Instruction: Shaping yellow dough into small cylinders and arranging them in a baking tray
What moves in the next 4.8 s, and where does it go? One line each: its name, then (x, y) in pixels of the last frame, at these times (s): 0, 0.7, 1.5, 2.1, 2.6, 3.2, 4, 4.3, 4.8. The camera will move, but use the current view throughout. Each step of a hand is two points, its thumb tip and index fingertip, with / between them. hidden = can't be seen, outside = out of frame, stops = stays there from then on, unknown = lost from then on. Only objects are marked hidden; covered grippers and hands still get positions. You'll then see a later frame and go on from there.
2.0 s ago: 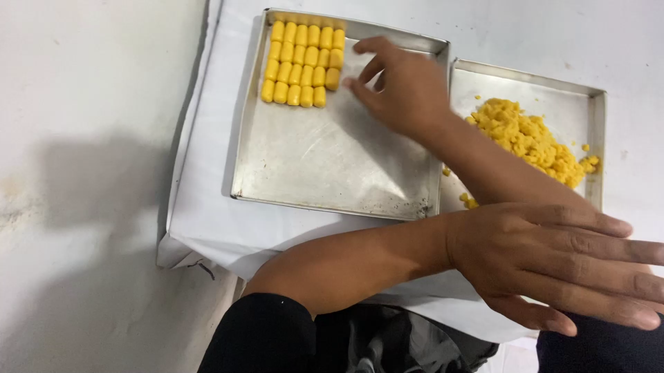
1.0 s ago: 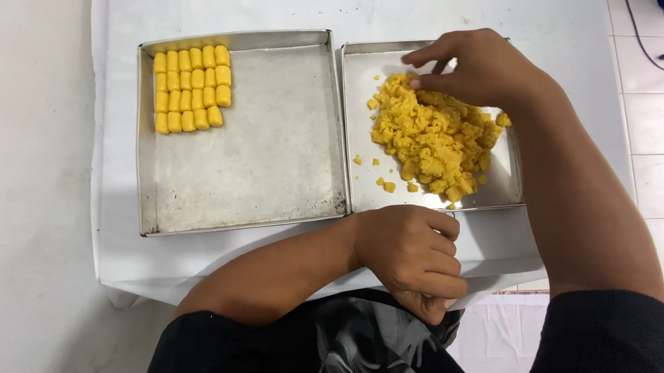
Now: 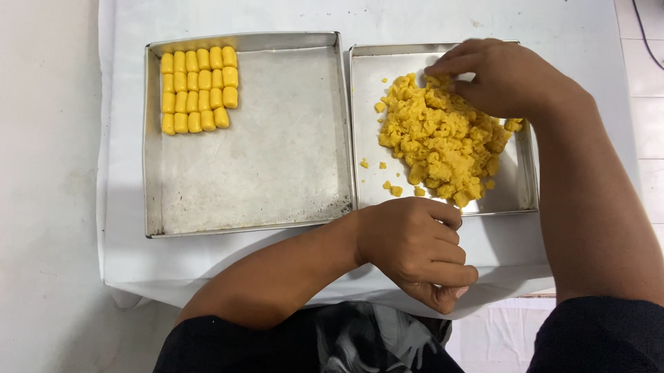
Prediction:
yellow dough piece: (440, 79) (456, 73) (473, 68) (440, 72) (442, 90) (455, 93) (444, 79) (372, 134) hidden
left hand: (458, 274)/(456, 273) (460, 269)/(457, 270) (461, 271)/(460, 272) (451, 208)/(463, 212) (297, 88)/(334, 104) (318, 98)/(352, 111) (340, 83)/(382, 54) (330, 72)/(408, 64) (346, 130)/(412, 69)
right hand: (448, 85)/(428, 70) (465, 84)/(462, 74) (485, 76)/(484, 63) (446, 87)/(444, 70) (441, 97)/(445, 80) (455, 89)/(454, 79) (452, 84)/(447, 51) (378, 140)/(357, 102) (358, 201)/(334, 99)

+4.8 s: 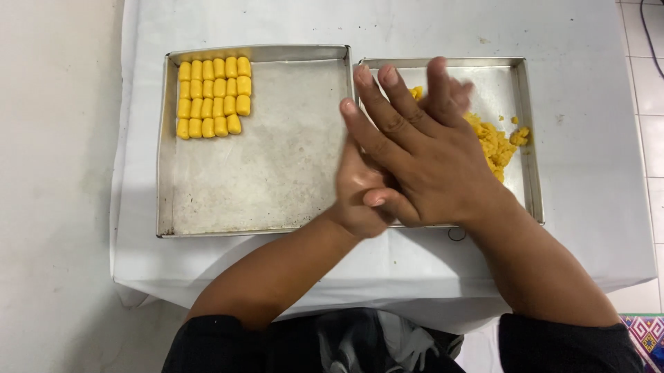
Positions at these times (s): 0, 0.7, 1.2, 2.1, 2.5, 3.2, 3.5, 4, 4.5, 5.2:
yellow dough piece: hidden hidden (444, 148) (353, 131) (345, 143) (399, 149) (420, 151) (453, 155) (417, 112) (436, 108)
left hand: (357, 141)/(422, 86) (366, 235)/(373, 123) (434, 136)/(467, 111) (290, 84)/(357, 38) (279, 90)/(360, 39) (391, 115)/(465, 95) (354, 110)/(429, 75) (457, 166)/(469, 147) (400, 112)/(430, 71) (414, 112)/(433, 95)
right hand: (366, 210)/(347, 112) (372, 268)/(312, 201) (476, 119)/(474, 16) (375, 154)/(356, 135) (356, 202)/(337, 157) (372, 230)/(350, 158) (366, 226)/(344, 141) (507, 123)/(517, 16) (411, 120)/(424, 100) (414, 120)/(444, 95)

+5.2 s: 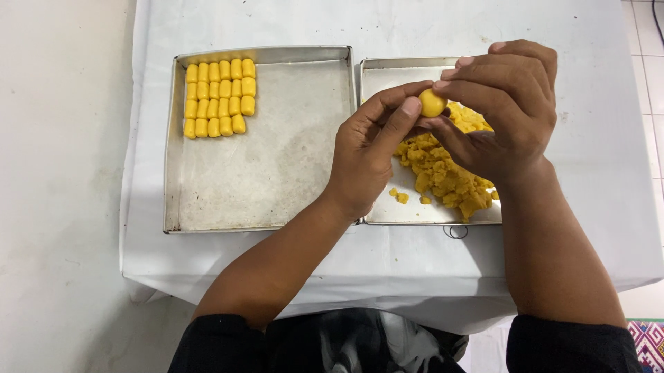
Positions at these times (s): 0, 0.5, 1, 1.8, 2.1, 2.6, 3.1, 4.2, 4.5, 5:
yellow dough piece: (432, 103) (429, 95) (424, 101) (364, 131) (362, 129) (352, 132) (342, 135) (365, 133) (371, 132) (386, 141)
left hand: (410, 107)/(429, 90) (406, 106)/(418, 84) (414, 115)/(419, 94) (258, 98)/(342, 28) (270, 91)/(351, 35) (277, 84)/(356, 34) (279, 84)/(356, 37) (269, 86)/(360, 29) (281, 82)/(376, 40) (308, 80)/(402, 55)
right hand: (410, 114)/(439, 89) (428, 102)/(443, 90) (421, 104)/(434, 90) (371, 176)/(352, 114) (366, 185)/(353, 128) (361, 220)/(334, 149) (374, 200)/(345, 131) (352, 218)/(332, 158) (381, 146)/(369, 102) (384, 156)/(385, 132)

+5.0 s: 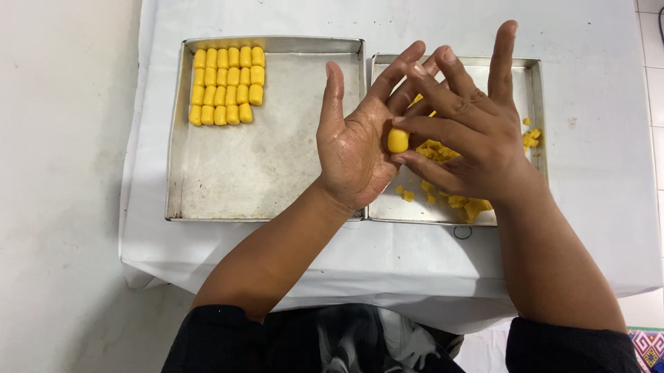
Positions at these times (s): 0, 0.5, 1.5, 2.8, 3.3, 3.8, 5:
yellow dough piece: (398, 139) (392, 136) (379, 130) (447, 122) (343, 98) (264, 110) (257, 113)
left hand: (323, 72)/(420, 52) (291, 71)/(383, 27) (290, 76)/(383, 30) (439, 112)/(461, 112) (450, 301)/(496, 255) (441, 306)/(475, 250) (460, 241)/(462, 182)
right hand: (395, 154)/(397, 129) (370, 202)/(352, 130) (377, 168)/(366, 106) (440, 131)/(454, 100) (331, 121)/(341, 91) (249, 127)/(259, 102) (445, 61)/(452, 33)

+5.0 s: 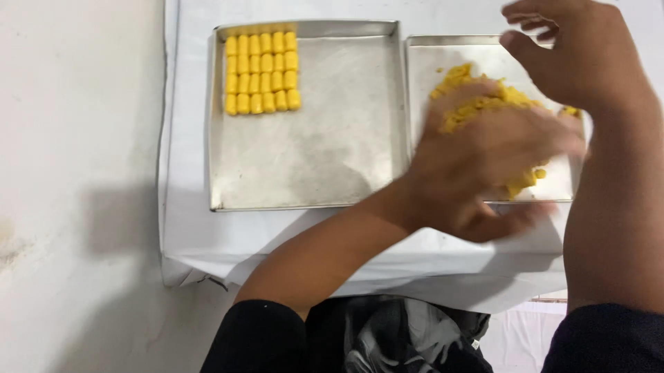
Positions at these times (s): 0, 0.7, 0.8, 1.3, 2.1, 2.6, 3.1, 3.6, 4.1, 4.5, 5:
yellow dough piece: hidden hidden hidden (480, 68) (523, 63) (566, 59) (536, 61) (556, 53) (528, 69) (503, 84) (463, 107)
left hand: (562, 214)/(577, 152) (467, 80)/(510, 89) (475, 81)/(516, 83) (475, 82)/(511, 77) (482, 85)/(515, 84) (480, 85)/(509, 84) (488, 88)/(516, 89) (505, 95)/(522, 83) (426, 46)/(490, 38) (388, 48)/(481, 14) (408, 53)/(504, 19)
right hand: (508, 38)/(515, 9) (505, 76)/(493, 61) (488, 71)/(480, 56) (487, 62)/(488, 48) (515, 80)/(522, 60) (576, 54)/(572, 42) (525, 76)/(537, 50) (565, 51)/(555, 39) (470, 126)/(457, 91) (429, 197)/(408, 122) (455, 139)/(455, 57)

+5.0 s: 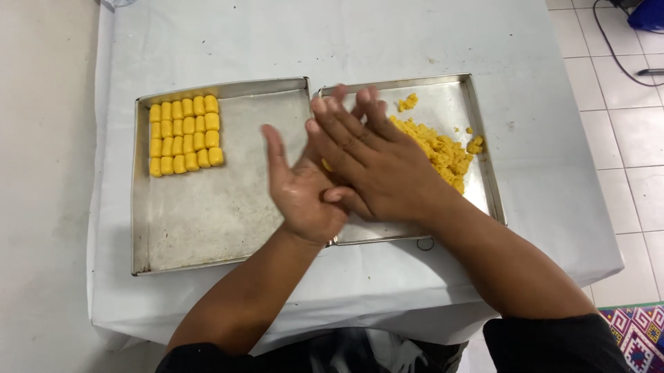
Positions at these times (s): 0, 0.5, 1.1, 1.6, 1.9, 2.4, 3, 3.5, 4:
yellow dough piece: (327, 165) hidden hidden (299, 153) (317, 168) (331, 172) (326, 163) (322, 154) (348, 171)
left hand: (261, 126)/(347, 85) (213, 135)/(284, 68) (214, 128)/(293, 69) (222, 128)/(295, 74) (246, 121)/(321, 78) (268, 117)/(349, 89) (226, 128)/(307, 70) (235, 125)/(317, 76) (285, 118)/(367, 99)
right hand: (321, 196)/(313, 121) (316, 244)/(286, 183) (322, 242)/(294, 184) (326, 222)/(305, 160) (333, 182)/(321, 134) (333, 203)/(322, 146) (321, 254)/(290, 189) (335, 193)/(317, 141) (355, 184)/(342, 153)

